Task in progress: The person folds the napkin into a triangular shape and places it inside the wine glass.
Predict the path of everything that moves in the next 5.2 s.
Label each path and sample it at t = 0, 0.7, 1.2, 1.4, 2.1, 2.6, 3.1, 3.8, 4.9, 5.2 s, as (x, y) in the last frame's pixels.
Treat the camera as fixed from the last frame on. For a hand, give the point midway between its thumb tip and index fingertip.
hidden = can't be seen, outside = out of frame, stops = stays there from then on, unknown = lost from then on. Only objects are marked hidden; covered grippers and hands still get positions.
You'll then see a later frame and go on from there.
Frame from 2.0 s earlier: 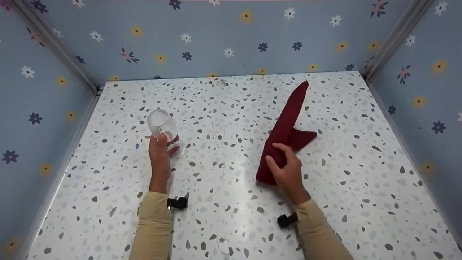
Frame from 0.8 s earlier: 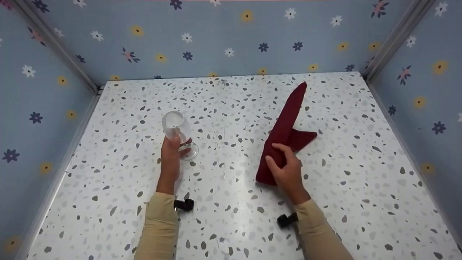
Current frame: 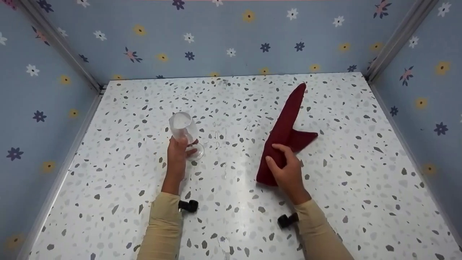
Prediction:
clear wine glass: (186, 132) (196, 133) (203, 135) (205, 134) (214, 137) (221, 138) (230, 140) (235, 141) stops
left hand: (181, 131) (191, 133) (199, 133) (200, 133) (210, 134) (216, 136) (225, 139) (230, 141) stops
right hand: (265, 149) (264, 148) (264, 148) (264, 149) (263, 149) (264, 149) (263, 148) (266, 148) (274, 142) (272, 138)

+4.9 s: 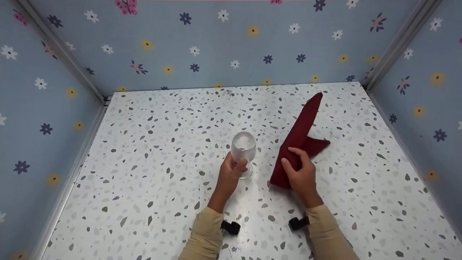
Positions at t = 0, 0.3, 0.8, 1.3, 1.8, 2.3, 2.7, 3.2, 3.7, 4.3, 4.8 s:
clear wine glass: (243, 151) (243, 151) (243, 151) (245, 150) (250, 149) (255, 147) stops
dark red cloth napkin: (297, 142) (298, 137) (299, 135) (305, 134) (312, 130) (316, 124) (318, 116) (312, 111) (306, 110) stops
left hand: (239, 151) (239, 151) (240, 151) (241, 151) (246, 149) (251, 147) stops
right hand: (281, 150) (280, 147) (281, 143) (290, 136) (297, 131) (301, 123) (303, 117) (293, 113) (285, 115) (275, 120) (263, 128)

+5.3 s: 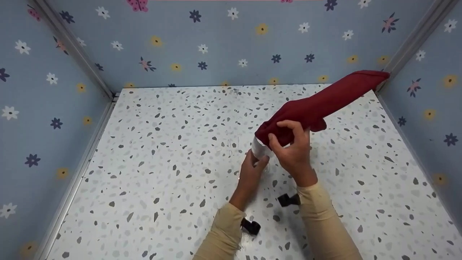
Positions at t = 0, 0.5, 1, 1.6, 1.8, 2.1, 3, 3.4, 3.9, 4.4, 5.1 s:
dark red cloth napkin: (314, 108) (308, 105) (305, 103) (304, 103) (302, 103) (299, 104) (295, 105) (294, 106) (294, 107) (292, 108) (291, 111)
right hand: (268, 126) (269, 128) (266, 128) (265, 129) (265, 129) (263, 131) (260, 133) (260, 134) (259, 135) stops

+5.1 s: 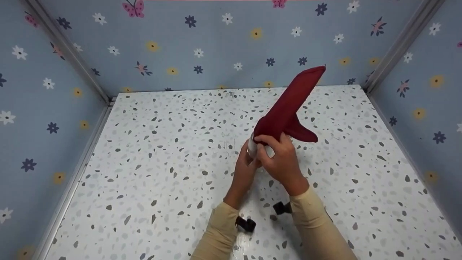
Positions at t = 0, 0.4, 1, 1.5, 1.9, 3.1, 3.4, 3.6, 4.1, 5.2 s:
dark red cloth napkin: (285, 112) (286, 114) (289, 115) (288, 118) (287, 118) (285, 121) stops

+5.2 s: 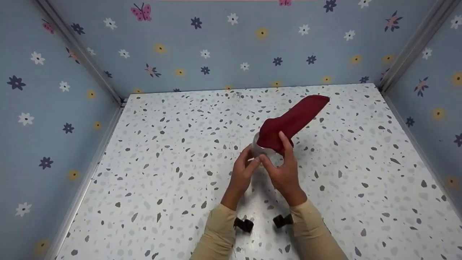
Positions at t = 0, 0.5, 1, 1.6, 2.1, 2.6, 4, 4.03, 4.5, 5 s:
dark red cloth napkin: (290, 123) (289, 123) (289, 123) (290, 123) (290, 124) (288, 120) (280, 121) stops
left hand: (252, 146) (247, 139) (252, 134) (269, 131) (270, 129) (266, 127) (258, 127) (258, 127) (256, 128) (259, 133)

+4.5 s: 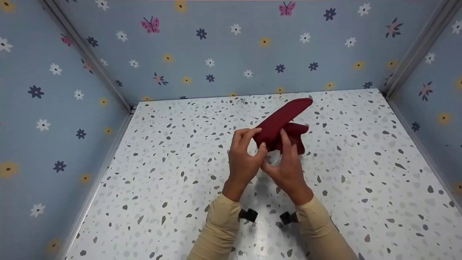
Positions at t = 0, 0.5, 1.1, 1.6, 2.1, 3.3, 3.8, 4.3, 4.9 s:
dark red cloth napkin: (282, 126) (280, 128) (278, 130) (271, 136) (260, 143) (255, 144) (258, 143) (260, 140) (262, 139)
left hand: (257, 133) (260, 137) (249, 139) (245, 132) (236, 132) (235, 142) (230, 142) stops

